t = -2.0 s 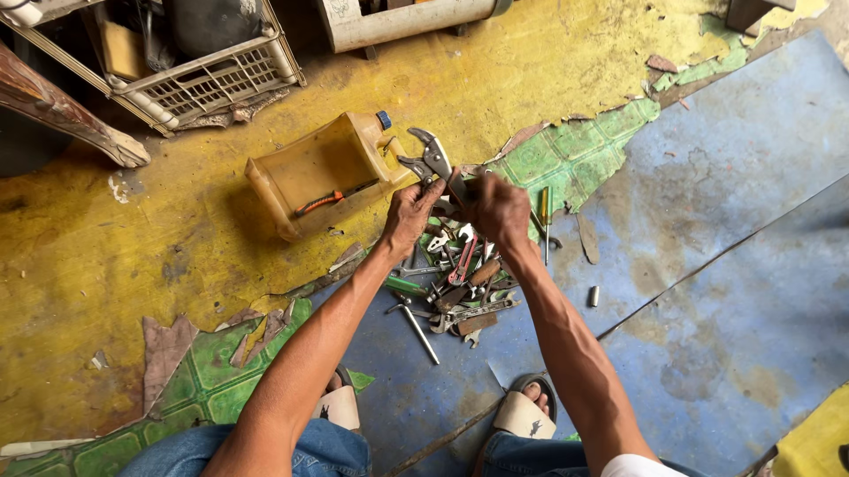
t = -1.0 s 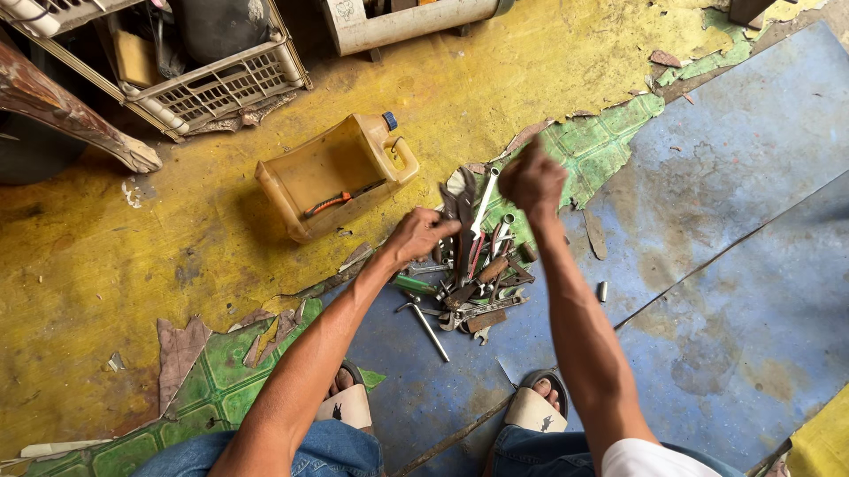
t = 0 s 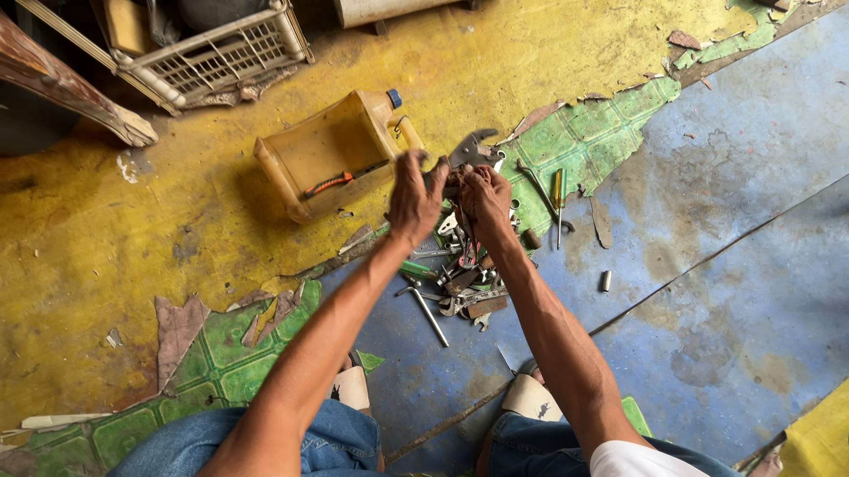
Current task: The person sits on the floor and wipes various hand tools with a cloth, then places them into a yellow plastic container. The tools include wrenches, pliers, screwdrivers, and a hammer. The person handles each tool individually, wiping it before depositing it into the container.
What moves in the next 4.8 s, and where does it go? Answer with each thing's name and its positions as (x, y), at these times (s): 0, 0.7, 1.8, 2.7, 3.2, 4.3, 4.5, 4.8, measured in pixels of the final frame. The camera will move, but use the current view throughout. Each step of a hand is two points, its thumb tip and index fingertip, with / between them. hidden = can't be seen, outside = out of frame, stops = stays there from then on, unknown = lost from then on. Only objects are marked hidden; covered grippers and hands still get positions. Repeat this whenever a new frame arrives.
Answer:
metal locking pliers: (460, 162) (379, 167) (326, 158) (325, 148) (315, 141) stops
reddish-brown cloth: (468, 189) (414, 205) (427, 198) (542, 198) (489, 195) (475, 154) (499, 157) (569, 141)
silver combination wrench: (488, 187) (488, 187) (488, 187) (488, 187) (492, 175) (483, 130) (485, 191) (520, 175)
left hand: (446, 159)/(427, 151) (386, 168)/(363, 187) (340, 186)/(320, 163) (308, 174)/(304, 157) (378, 148)/(391, 136) (470, 192)/(465, 210) (483, 208)/(473, 225) (496, 201)/(478, 222)
right hand: (463, 163)/(460, 165) (399, 201)/(405, 221) (419, 189)/(419, 208) (539, 184)/(536, 192) (487, 201)/(471, 180) (458, 134)/(459, 147) (505, 106)/(502, 133) (597, 90)/(567, 103)

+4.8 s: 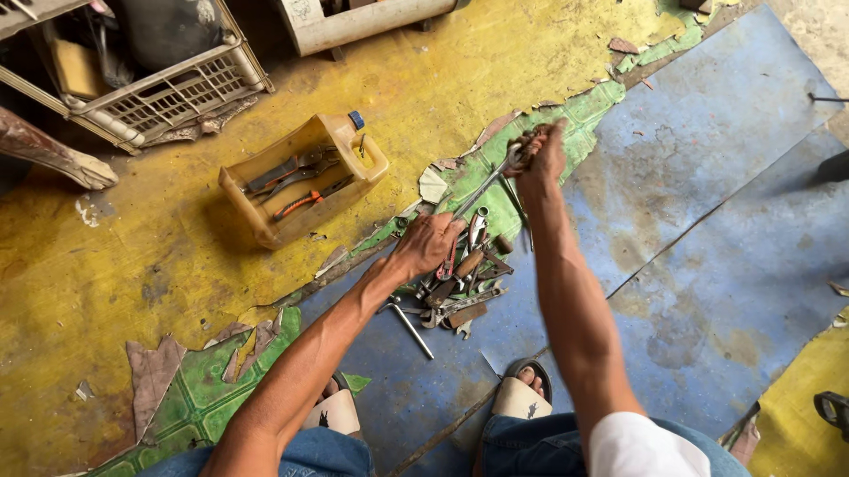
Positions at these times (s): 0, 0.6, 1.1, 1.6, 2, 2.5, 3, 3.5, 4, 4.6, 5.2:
reddish-brown cloth: (528, 148) (431, 167) (391, 204) (472, 189) (508, 241) (499, 230) (437, 193) (449, 166) (481, 168) (431, 172) (376, 203)
silver combination wrench: (486, 184) (420, 151) (359, 167) (303, 172) (297, 194) (300, 201) (310, 183) stops
offset ring wrench: (515, 203) (515, 203) (515, 203) (515, 203) (506, 188) (490, 203) (440, 195) (437, 189) (460, 180) (424, 160) (350, 184)
left hand: (466, 211)/(451, 233) (414, 159)/(421, 164) (339, 136)/(355, 155) (310, 134)/(316, 153) (322, 181)/(322, 170) (314, 197)/(318, 175) (422, 200)/(411, 207) (438, 194)/(436, 212) (441, 211)/(437, 217) (411, 191)/(417, 192) (344, 153)/(359, 157)
right hand: (548, 99)/(522, 113) (418, 164)/(413, 171) (376, 208)/(384, 218) (457, 170)/(465, 182) (500, 195)/(506, 189) (490, 194)/(498, 207) (442, 185)/(439, 187) (452, 143)/(442, 152) (501, 117)/(479, 122) (418, 159)/(419, 167) (375, 213)/(376, 223)

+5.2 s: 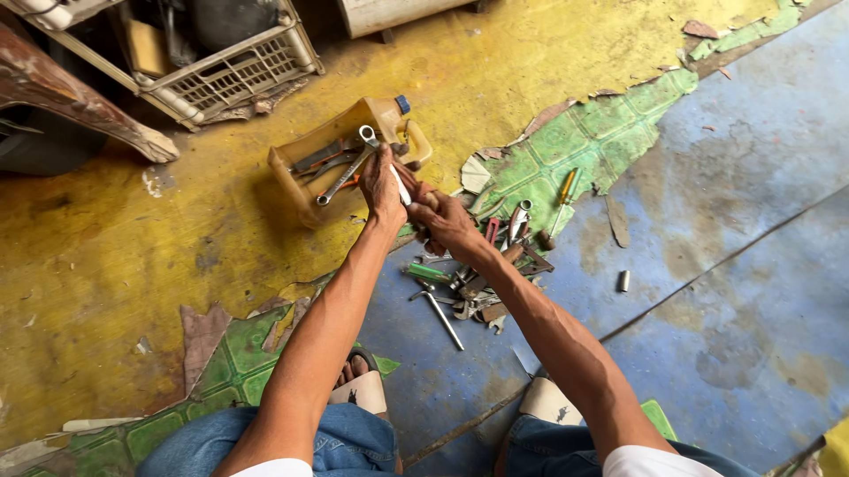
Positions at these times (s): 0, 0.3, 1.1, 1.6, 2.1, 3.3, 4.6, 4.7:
reddish-brown cloth: (415, 189) (442, 186) (527, 181) (633, 252) (609, 241) (484, 150) (478, 161) (478, 160)
offset ring wrench: (391, 170) (419, 164) (345, 149) (344, 173) (336, 188) (344, 182) stops
small metal socket: (624, 281) (624, 281) (624, 281) (624, 281) (601, 253) (475, 168) (464, 166) (464, 164)
left hand: (387, 138)/(402, 142) (429, 152)/(439, 157) (340, 159)/(339, 154) (349, 177)/(351, 171) (357, 171)/(359, 169) (481, 167)/(482, 187) (463, 153)/(469, 191) (465, 153)/(466, 182)
right hand: (414, 200)/(414, 210) (437, 176)/(431, 200) (529, 173)/(521, 180) (622, 247)/(628, 246) (602, 236)/(605, 250) (493, 148)/(484, 168) (472, 161)/(469, 162) (472, 159)/(471, 163)

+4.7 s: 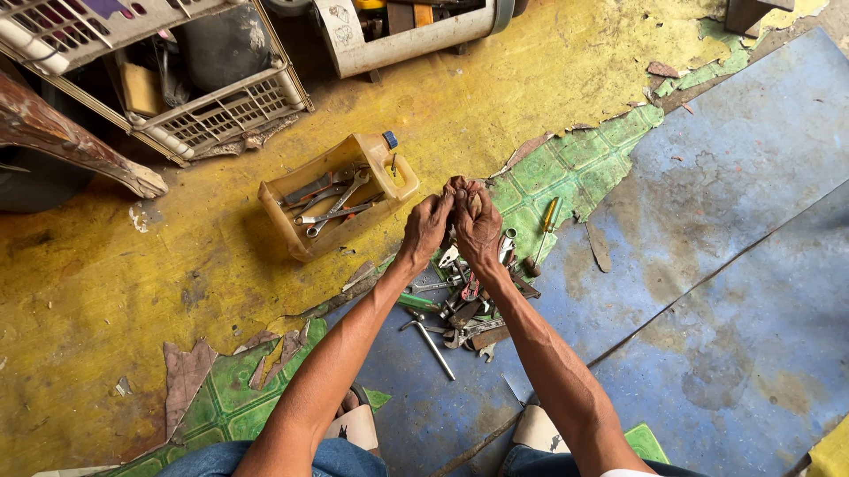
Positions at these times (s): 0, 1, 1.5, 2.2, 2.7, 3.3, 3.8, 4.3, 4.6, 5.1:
reddish-brown cloth: (464, 191) (468, 202) (478, 241) (480, 253) (475, 243) (491, 212) (491, 194) (485, 226) (475, 222) (488, 210)
small metal socket: (451, 196) (435, 201) (401, 161) hidden hidden hidden hidden hidden hidden hidden
green-handled combination pliers: (451, 253) (451, 253) (451, 253) (451, 253) (451, 253) (451, 251) (460, 223) (464, 213) (454, 182) (446, 173)
left hand: (451, 185)/(453, 212) (425, 184)/(436, 207) (399, 161)/(405, 171) (405, 120)/(411, 119) (425, 177)/(427, 180) (455, 255)/(438, 249) (458, 212)/(452, 219) (452, 189)/(444, 198) (466, 196)/(455, 190) (439, 181)/(449, 179)
right hand: (458, 190)/(457, 194) (478, 191)/(476, 193) (462, 237)/(475, 229) (464, 252)/(479, 248) (477, 220)/(478, 227) (490, 209)/(493, 203) (484, 202)/(486, 189) (491, 198)/(482, 214) (492, 186)/(475, 204) (508, 180)/(491, 189)

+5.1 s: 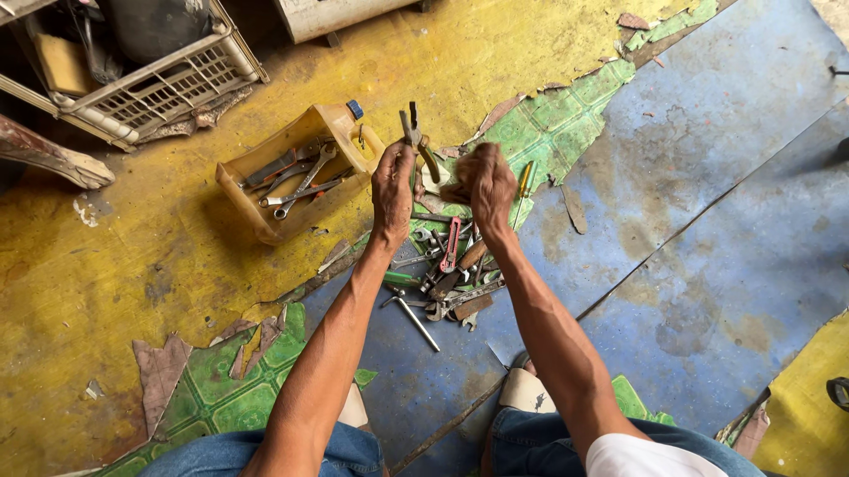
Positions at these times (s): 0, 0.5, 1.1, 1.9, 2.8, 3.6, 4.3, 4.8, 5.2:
reddish-brown cloth: (463, 179) (441, 182) (437, 199) (430, 183) (442, 165) (451, 163) (426, 168) (437, 149) (479, 188)
green-handled combination pliers: (417, 143) (436, 162) (434, 170) (420, 163) (426, 182) (429, 156) (398, 161) (430, 171) (364, 163)
left hand: (411, 152)/(421, 149) (418, 151)/(422, 174) (431, 162)/(429, 175) (416, 156)/(420, 172) (398, 159)/(428, 194) (421, 166)/(428, 170) (419, 178)/(414, 178) (434, 180)/(432, 181) (373, 157)/(369, 169)
right hand: (482, 146)/(465, 157) (443, 164)/(430, 184) (451, 158)/(443, 188) (450, 144)/(440, 145) (419, 167)/(435, 155) (453, 160)/(445, 155) (418, 184)/(417, 173) (466, 160)/(441, 162) (502, 146)/(479, 163)

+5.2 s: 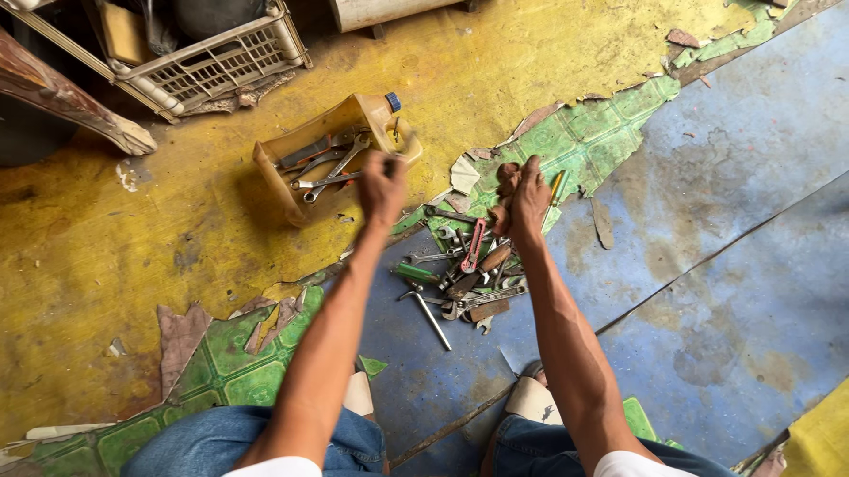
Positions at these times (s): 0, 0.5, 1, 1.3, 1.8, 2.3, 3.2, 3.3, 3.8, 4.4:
reddish-brown cloth: (507, 192) (533, 205) (524, 213) (511, 224) (477, 189) (529, 178) (468, 169) (456, 188) (509, 212) (539, 249)
green-handled combination pliers: (397, 155) (317, 151) (327, 157) stops
red utility knife: (474, 245) (474, 245) (474, 245) (479, 240) (499, 164) (501, 184) (454, 193) (449, 193) (412, 149) (322, 146)
left hand: (406, 150)/(400, 163) (328, 154)/(305, 137) (474, 236)/(450, 232) (481, 259)/(466, 256) (483, 200)/(473, 199) (492, 207)/(487, 214) (451, 184)/(456, 200) (452, 186)/(456, 203) (409, 155)/(407, 172) (315, 155)/(292, 150)
right hand: (536, 152)/(509, 167) (537, 162)/(535, 178) (522, 168)/(528, 174) (502, 188)/(504, 192) (484, 172)/(475, 168) (552, 148)/(532, 148) (472, 187)/(469, 170) (456, 207)/(440, 174) (518, 183)/(507, 175) (519, 224)/(525, 221)

